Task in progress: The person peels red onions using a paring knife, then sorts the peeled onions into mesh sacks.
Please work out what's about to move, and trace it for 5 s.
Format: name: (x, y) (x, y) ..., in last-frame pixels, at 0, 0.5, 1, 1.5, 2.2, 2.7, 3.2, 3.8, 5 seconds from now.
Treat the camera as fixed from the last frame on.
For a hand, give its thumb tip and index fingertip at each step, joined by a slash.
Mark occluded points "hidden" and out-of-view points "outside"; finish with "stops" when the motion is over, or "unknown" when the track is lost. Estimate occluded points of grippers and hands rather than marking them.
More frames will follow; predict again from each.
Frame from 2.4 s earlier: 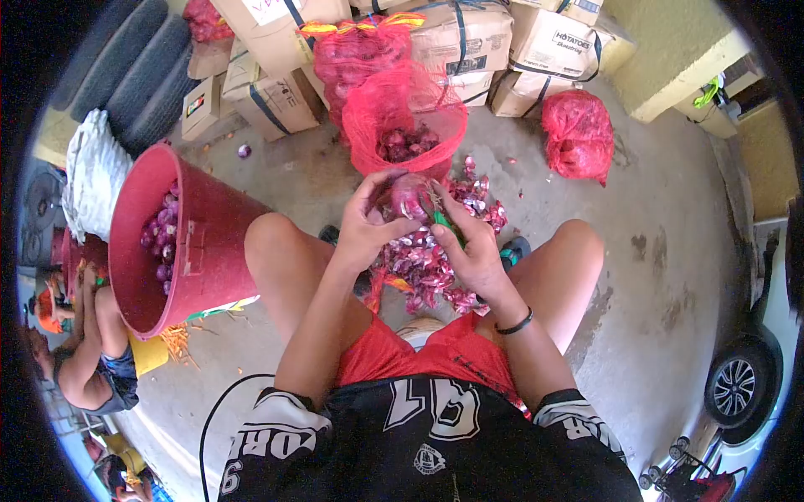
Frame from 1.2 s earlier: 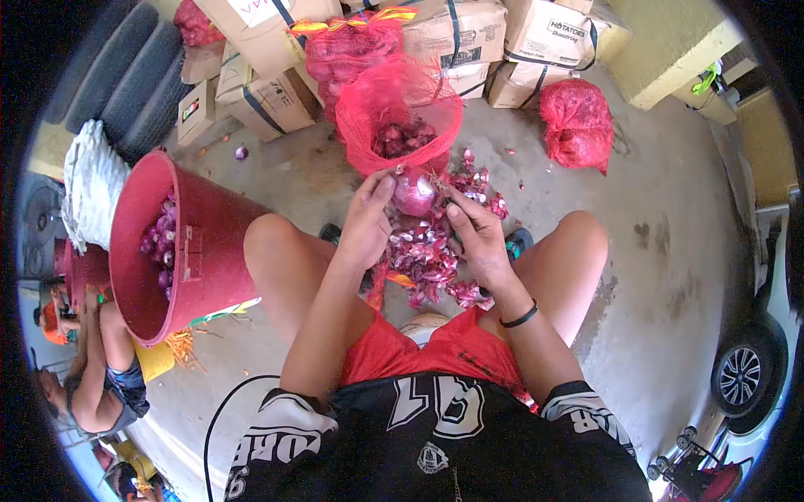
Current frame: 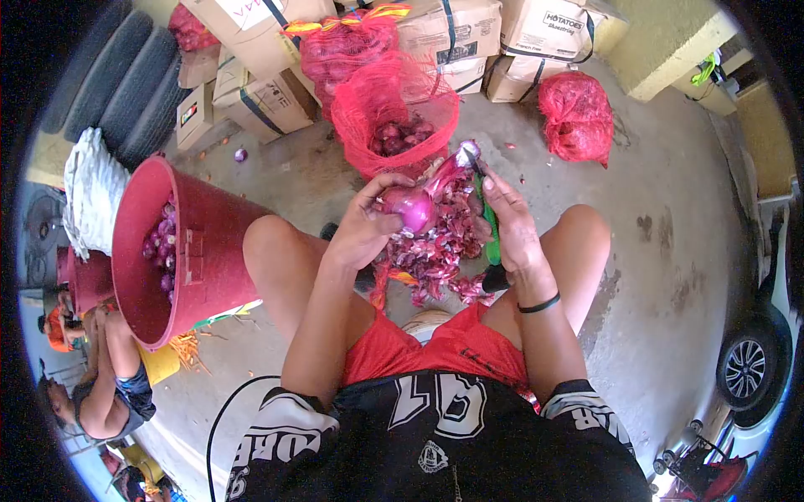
green-handled paring knife: (486, 208) (453, 201) (432, 207) (453, 215) (482, 215) (514, 202) (477, 199) (449, 216) (457, 209)
red onion: (408, 210) (393, 190) (400, 189) (403, 190) (401, 196) (406, 203) (403, 190) (417, 208) (422, 208)
left hand: (400, 222)/(404, 179) (391, 191)/(382, 168) (402, 190)/(389, 175) (400, 191)/(394, 172) (395, 193)/(398, 168) (391, 191)/(400, 172) (398, 192)/(395, 167) (406, 193)/(416, 186) (424, 215)/(420, 185)
right hand: (487, 182)/(470, 163) (449, 210)/(460, 184) (428, 217)/(432, 173) (450, 200)/(442, 172) (478, 189)/(465, 168) (517, 174)/(510, 152) (478, 201)/(482, 173) (443, 230)/(450, 195) (457, 219)/(452, 190)

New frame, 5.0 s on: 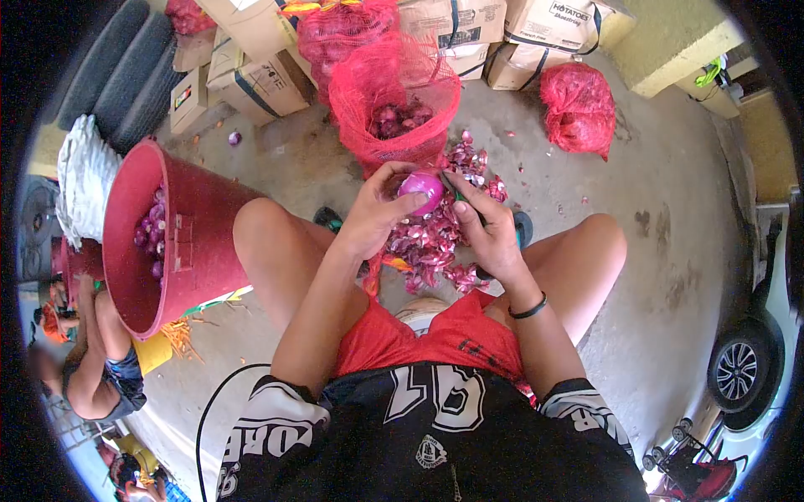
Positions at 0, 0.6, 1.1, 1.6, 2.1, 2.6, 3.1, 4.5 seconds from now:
green-handled paring knife: (457, 195) (468, 198) (510, 196) (471, 188) (449, 207) (471, 188) (485, 211) (531, 190)
left hand: (422, 199)/(418, 168) (426, 194)/(423, 169) (427, 219)/(425, 169) (412, 182)/(405, 159) (430, 207)/(415, 164) (438, 212)/(418, 158) (425, 194)/(421, 160) (391, 167)/(405, 159)
right hand: (457, 204)/(452, 174) (470, 198)/(461, 167) (511, 172)/(500, 152) (462, 203)/(473, 165) (445, 218)/(449, 172) (471, 192)/(463, 169) (485, 192)/(474, 164) (542, 174)/(528, 151)

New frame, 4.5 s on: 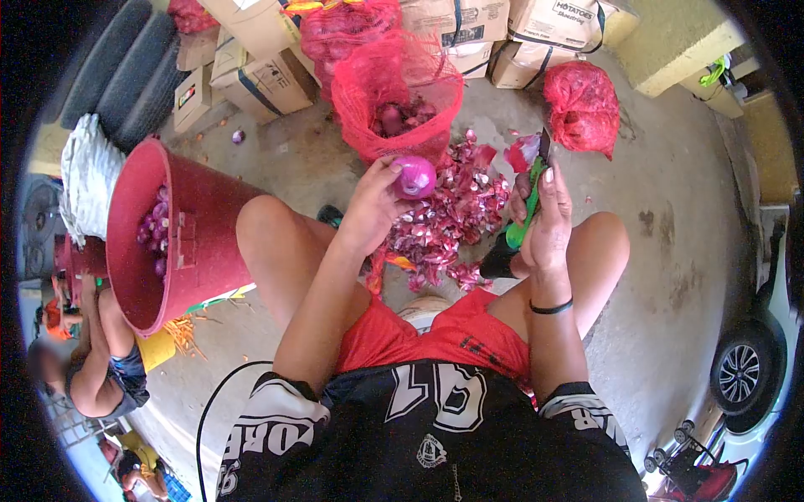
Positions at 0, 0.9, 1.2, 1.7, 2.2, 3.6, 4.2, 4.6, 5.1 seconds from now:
green-handled paring knife: (534, 188) (451, 184) (437, 190) (446, 183) (460, 183) (452, 190) (454, 194) (459, 194) (477, 213)
red onion: hidden hidden hidden (407, 114) (404, 133) (428, 173) (420, 183) (430, 182) (431, 176)
left hand: (394, 165)/(407, 157) (394, 62)/(398, 57) (413, 127)/(409, 124) (414, 128)/(406, 106) (398, 156)/(383, 111) (433, 197)/(418, 144) (407, 178)/(418, 161) (420, 191)/(420, 159) (413, 179)/(421, 149)
right hand: (545, 172)/(531, 149) (456, 198)/(452, 174) (440, 199)/(436, 175) (449, 195)/(445, 169) (459, 197)/(456, 162) (451, 202)/(459, 160) (450, 207)/(451, 171) (457, 204)/(456, 170) (474, 187)/(455, 168)

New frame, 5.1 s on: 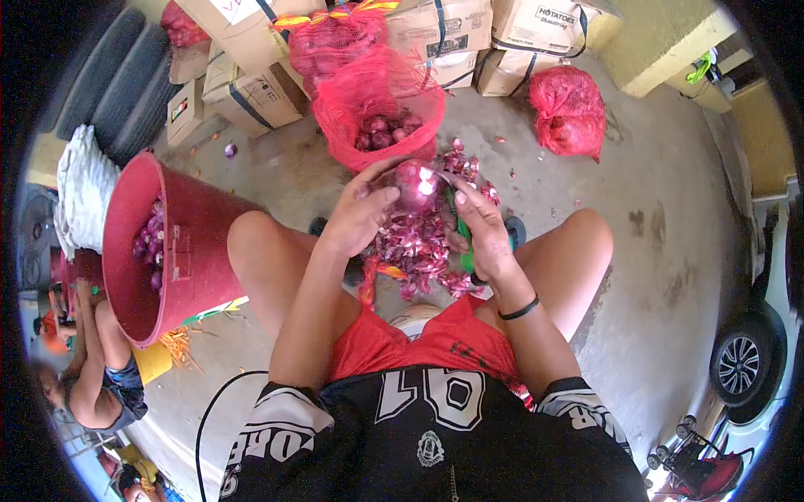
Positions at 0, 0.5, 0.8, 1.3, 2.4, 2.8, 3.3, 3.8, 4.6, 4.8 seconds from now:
green-handled paring knife: (460, 220) (479, 210) (499, 203) (433, 205) (439, 197) (465, 204) (483, 212) (479, 182) (424, 206) (425, 203)
left hand: (396, 189)/(405, 160) (410, 204)/(412, 167) (395, 197)/(394, 160) (410, 195)/(395, 164) (405, 190)/(398, 165) (396, 198)/(404, 163) (406, 204)/(416, 163) (392, 196)/(386, 154) (386, 189)/(393, 168) (386, 190)/(396, 171)
right hand: (456, 195)/(437, 177) (478, 186)/(461, 168) (486, 176)/(484, 155) (428, 219)/(438, 172) (439, 214)/(438, 175) (463, 190)/(454, 165) (484, 190)/(473, 164) (473, 192)/(474, 167) (430, 224)/(422, 181) (433, 223)/(425, 185)

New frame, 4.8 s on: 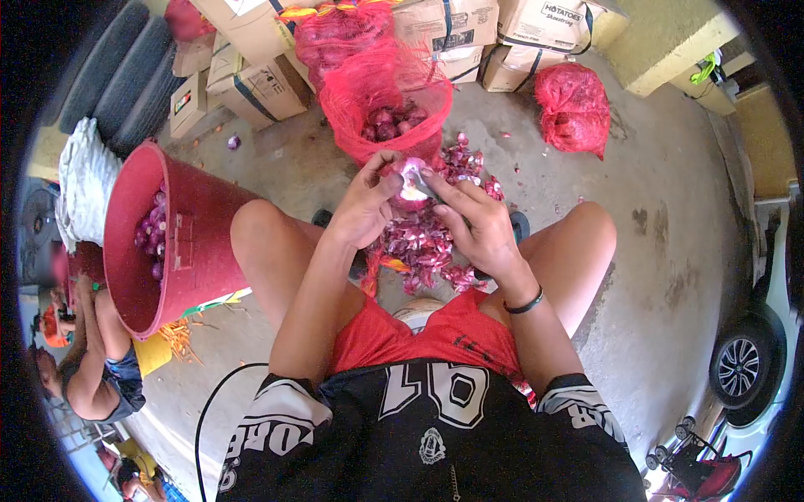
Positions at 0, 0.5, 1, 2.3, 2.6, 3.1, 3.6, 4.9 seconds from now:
green-handled paring knife: (432, 191) (467, 195) (504, 189) (445, 180) (481, 170) (552, 155) (523, 121) (509, 180)
red onion: (411, 182) (417, 182) (409, 180) (422, 165) hidden hidden hidden (468, 171)
left hand: (393, 177)/(403, 159) (399, 186)/(411, 147) (403, 186)/(405, 145) (393, 181)/(391, 180) (360, 164)/(365, 159) (449, 192)/(443, 183) (448, 188)/(450, 187) (468, 200)/(473, 138)
right hand: (439, 211)/(433, 173) (465, 192)/(448, 161) (501, 168)/(494, 146) (439, 193)/(444, 172) (477, 175)/(477, 149) (558, 130)/(547, 116) (520, 128)/(521, 113) (495, 189)/(497, 158)

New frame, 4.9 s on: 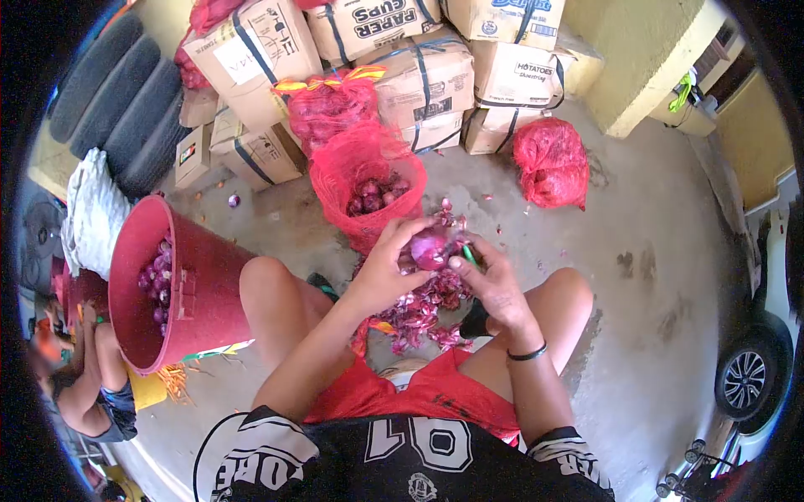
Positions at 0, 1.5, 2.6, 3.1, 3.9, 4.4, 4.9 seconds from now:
green-handled paring knife: (469, 254) (411, 251) (415, 255) (427, 267) (428, 265) (408, 279) (405, 275)
red onion: (430, 248) (383, 244) (386, 261) (385, 262) stops
left hand: (431, 274)/(433, 219) (395, 258)/(380, 228) (385, 260)/(383, 249) (381, 270)/(382, 245) (377, 270)/(379, 239) (374, 263)/(374, 239) (375, 263)/(380, 243)
right hand: (454, 263)/(458, 233) (411, 263)/(420, 235) (416, 261)/(418, 237) (424, 280)/(423, 252) (429, 268)/(435, 240) (404, 291)/(414, 249) (407, 285)/(402, 256)

